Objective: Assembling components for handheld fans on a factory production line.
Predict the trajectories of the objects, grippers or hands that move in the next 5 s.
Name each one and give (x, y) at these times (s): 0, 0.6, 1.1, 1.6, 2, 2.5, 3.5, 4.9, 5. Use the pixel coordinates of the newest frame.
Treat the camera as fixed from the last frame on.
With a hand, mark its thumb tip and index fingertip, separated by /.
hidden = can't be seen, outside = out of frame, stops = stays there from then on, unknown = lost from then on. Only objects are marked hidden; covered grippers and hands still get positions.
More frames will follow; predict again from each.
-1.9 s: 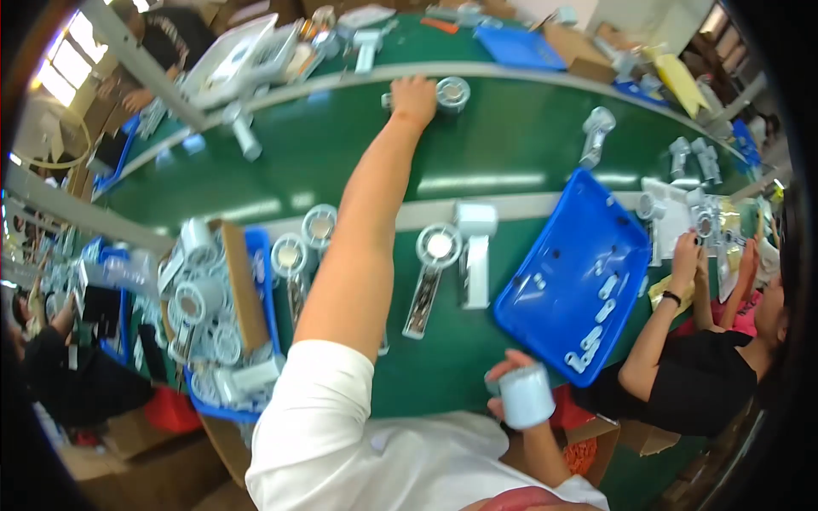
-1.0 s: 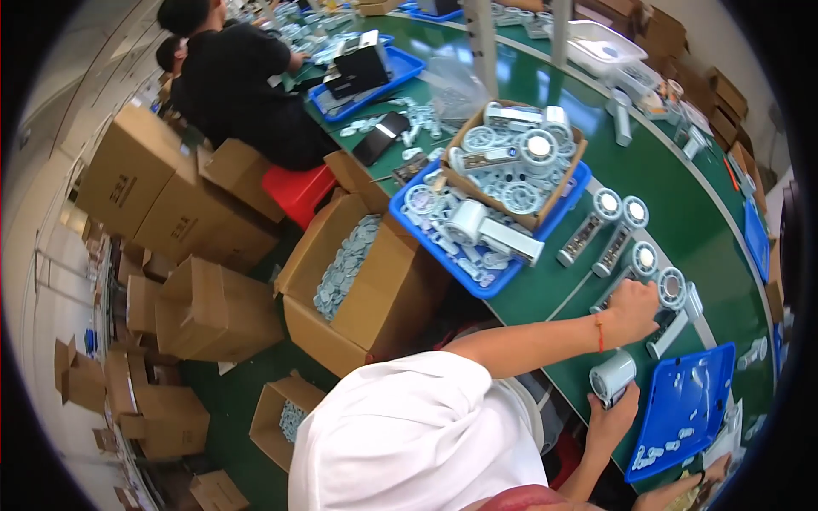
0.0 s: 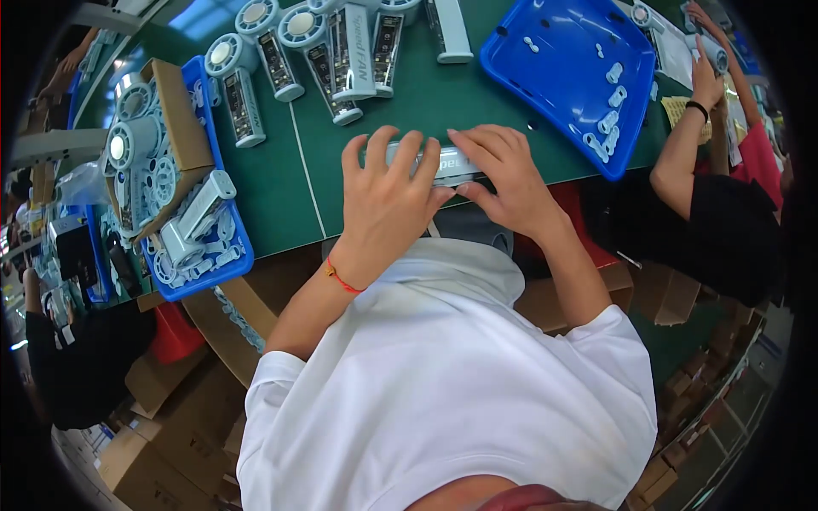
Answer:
light blue handheld fan: (426, 162) (424, 166) (425, 142) outside outside outside hidden hidden hidden
light blue handheld fan: hidden hidden hidden outside outside outside (423, 114) stops
small light blue button cover: hidden hidden hidden (600, 132) (589, 111) (525, 79) (448, 152) (441, 152) (440, 150)
left hand: (442, 191)/(433, 149) (437, 190)/(434, 153) (434, 199)/(385, 122) outside outside unknown
right hand: (467, 189)/(454, 138) (463, 187)/(455, 143) (463, 191)/(468, 134) (614, 130)/(604, 116) (602, 119)/(592, 94) (531, 94)/(525, 66) (452, 156)/(453, 132) (445, 148)/(447, 137) (446, 148)/(445, 134)

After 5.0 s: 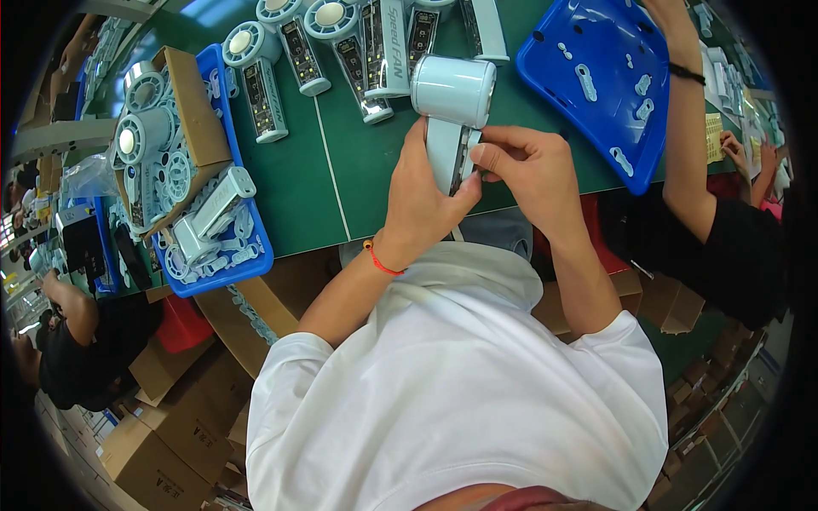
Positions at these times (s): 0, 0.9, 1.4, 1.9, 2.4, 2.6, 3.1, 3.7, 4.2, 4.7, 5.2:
light blue handheld fan: (451, 115) (442, 111) (454, 112) (445, 114) (468, 111) (469, 119) (460, 129) (499, 170) (444, 187) (444, 184) (440, 190)
small light blue button cover: (470, 153) (457, 149) (463, 148) (458, 149) (466, 158) (472, 164) (473, 177) hidden hidden hidden hidden
left hand: (473, 178)/(429, 115) (469, 172)/(431, 113) (477, 177)/(441, 109) (456, 188)/(441, 117) (489, 193)/(462, 108) (489, 216)/(473, 120) (476, 201)/(462, 129) (469, 236)/(472, 228) (457, 206)/(451, 162) (449, 202)/(449, 162) (448, 205)/(447, 163)
right hand: (477, 151)/(476, 137) (460, 139)/(481, 150) (465, 145)/(478, 148) (482, 149)/(468, 143) (517, 153)/(487, 105) (514, 155)/(479, 113) (455, 186)/(460, 119) (464, 178)/(468, 144) (482, 203)/(469, 151) (480, 202)/(470, 154) (474, 201)/(462, 158)

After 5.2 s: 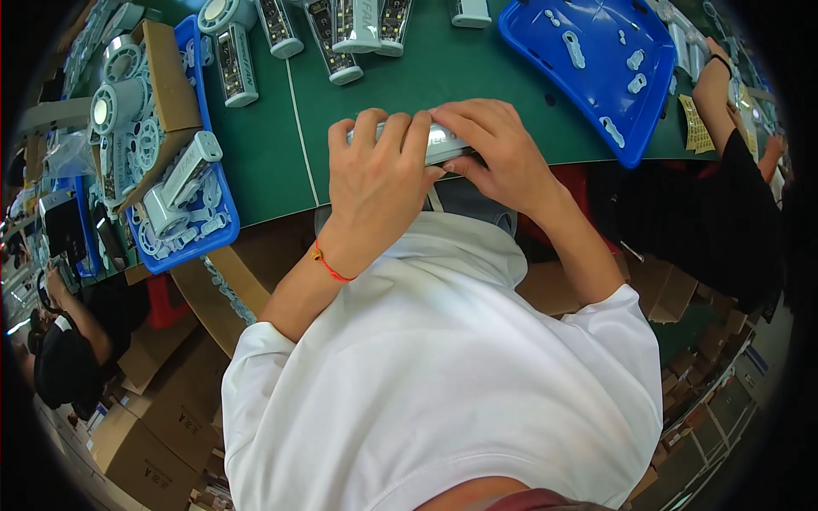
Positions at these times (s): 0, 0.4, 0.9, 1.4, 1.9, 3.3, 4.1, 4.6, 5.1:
light blue handheld fan: (412, 139) (396, 73) outside hidden hidden hidden hidden hidden hidden
light blue handheld fan: hidden hidden (126, 13) (129, 11) outside (437, 76) (448, 82) (516, 119) (411, 102)
small light blue button cover: hidden (394, 43) outside hidden hidden hidden hidden hidden hidden
small light blue button cover: (612, 132) (612, 132) (585, 60) (601, 76) (569, 75) (460, 118) (457, 120) hidden hidden
left hand: (427, 168)/(425, 121) (417, 127)/(370, 71) outside (130, 24)/(133, 5) outside (472, 153)/(424, 75) (454, 144)/(426, 84) (446, 150)/(393, 74) (473, 229)/(487, 228)
right hand: (455, 165)/(442, 117) (443, 166)/(443, 90) (586, 68)/(578, 40) (599, 75)/(600, 55) (574, 84)/(572, 52) (464, 123)/(469, 101) (455, 120)/(457, 97) (441, 153)/(456, 101) (426, 122)/(416, 72)

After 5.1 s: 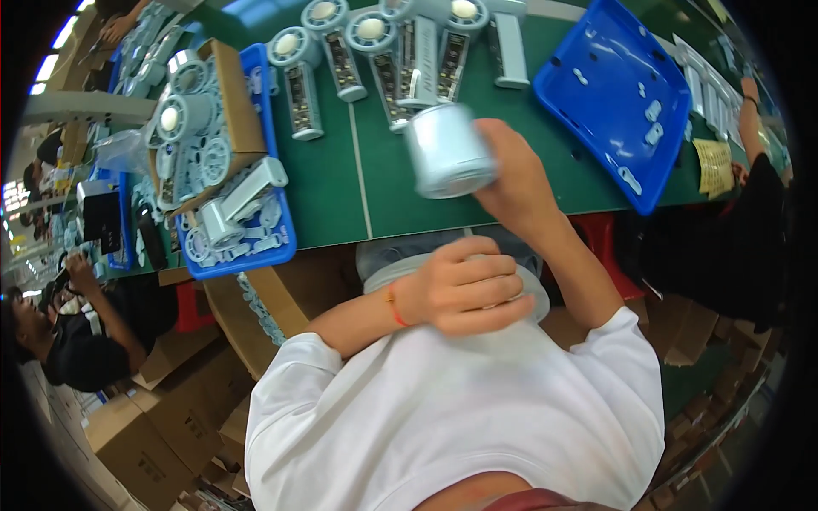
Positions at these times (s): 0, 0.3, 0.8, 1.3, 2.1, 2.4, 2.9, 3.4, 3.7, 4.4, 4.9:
light blue handheld fan: (456, 156) (466, 165) (460, 167) (462, 166) (468, 159) (470, 90) outside outside stops
light blue handheld fan: hidden hidden hidden hidden hidden hidden (213, 11) outside outside stops
light blue handheld fan: (507, 38) (507, 38) (507, 38) (507, 38) (507, 38) (507, 38) (507, 38) (507, 38) (507, 38) (502, 35) (530, 9)
small light blue button cover: hidden hidden hidden hidden (490, 181) (477, 134) (419, 6) outside outside outside hidden
small light blue button cover: (630, 180) (630, 180) (630, 180) (630, 180) (630, 180) (630, 180) (636, 158) (636, 124) (624, 111) (579, 130) (582, 110)
left hand: (503, 269)/(516, 268) (469, 200)/(476, 155) (471, 197)/(480, 155) (472, 193)/(479, 155) (489, 202)/(427, 128) (492, 160)/(456, 97) outside (244, 7)/outside outside (528, 32)/outside outside
right hand: (467, 173)/(462, 130) (503, 194)/(493, 148) (494, 195)/(493, 153) (496, 195)/(492, 152) (499, 200)/(499, 156) (636, 177)/(641, 156) (636, 171)/(628, 148) (633, 142)/(637, 130) (617, 134)/(621, 121) (573, 142)/(570, 113) (571, 123)/(566, 88)

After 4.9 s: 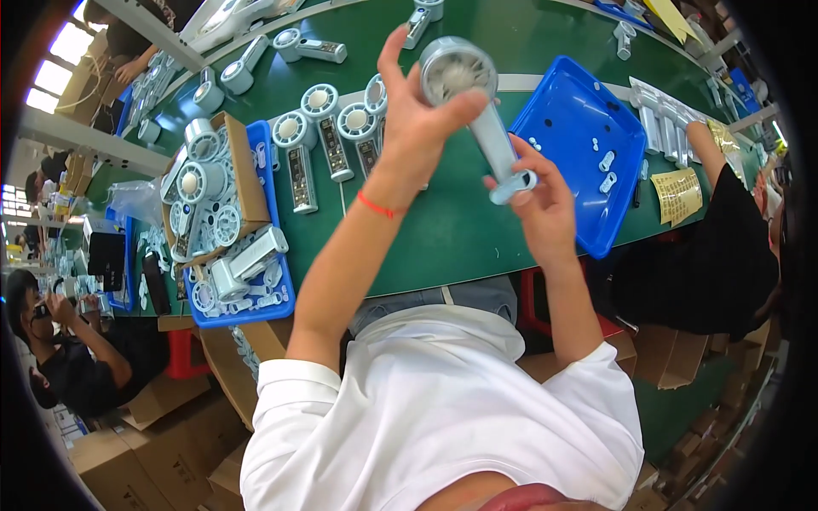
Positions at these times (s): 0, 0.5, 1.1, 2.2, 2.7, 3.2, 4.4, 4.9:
light blue handheld fan: (476, 109) (414, 201) (451, 207) (465, 202) (461, 201) (480, 226) (439, 245) (436, 244)
small light blue button cover: (514, 188) (511, 227) (475, 235) (475, 231) (467, 231) hidden hidden hidden
left hand: (480, 93)/(411, 35) (444, 231)/(417, 178) (442, 216)/(456, 212) (480, 255)/(450, 196) (470, 250)/(451, 204) (475, 268)/(464, 203) (450, 266)/(444, 234) (439, 254)/(441, 235)
right hand: (516, 194)/(514, 164) (514, 234)/(526, 198) (480, 236)/(480, 214) (476, 233)/(484, 220) (466, 232)/(475, 221) (454, 247)/(460, 199) (469, 265)/(457, 227) (464, 265)/(458, 228)

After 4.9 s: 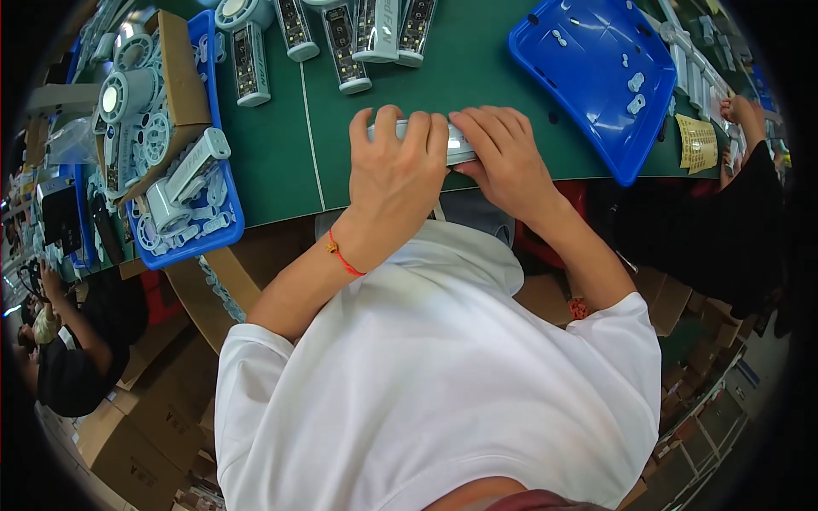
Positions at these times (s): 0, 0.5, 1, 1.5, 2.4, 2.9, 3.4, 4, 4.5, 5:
light blue handheld fan: (424, 139) (425, 139) outside outside outside hidden hidden hidden hidden hidden
light blue handheld fan: outside outside outside outside (313, 25) (463, 79) (468, 87) (465, 83) (477, 93) (574, 159)
small light blue button cover: (635, 82) (635, 82) (629, 77) (625, 73) (500, 140) (485, 123) (477, 124) (473, 120) (477, 126) hidden
left hand: (430, 152)/(434, 126) (436, 162)/(439, 126) outside outside (387, 86)/(353, 14) (482, 157)/(441, 75) (476, 151)/(445, 78) (469, 148)/(441, 83) (471, 158)/(454, 97) (444, 167)/(451, 152)
right hand: (461, 167)/(457, 119) (461, 162)/(459, 116) (633, 74)/(640, 58) (631, 95)/(624, 72) (512, 153)/(505, 132) (485, 125)/(486, 103) (474, 126)/(486, 115) (471, 120)/(478, 110) (470, 125)/(459, 91) (496, 122)/(500, 110)

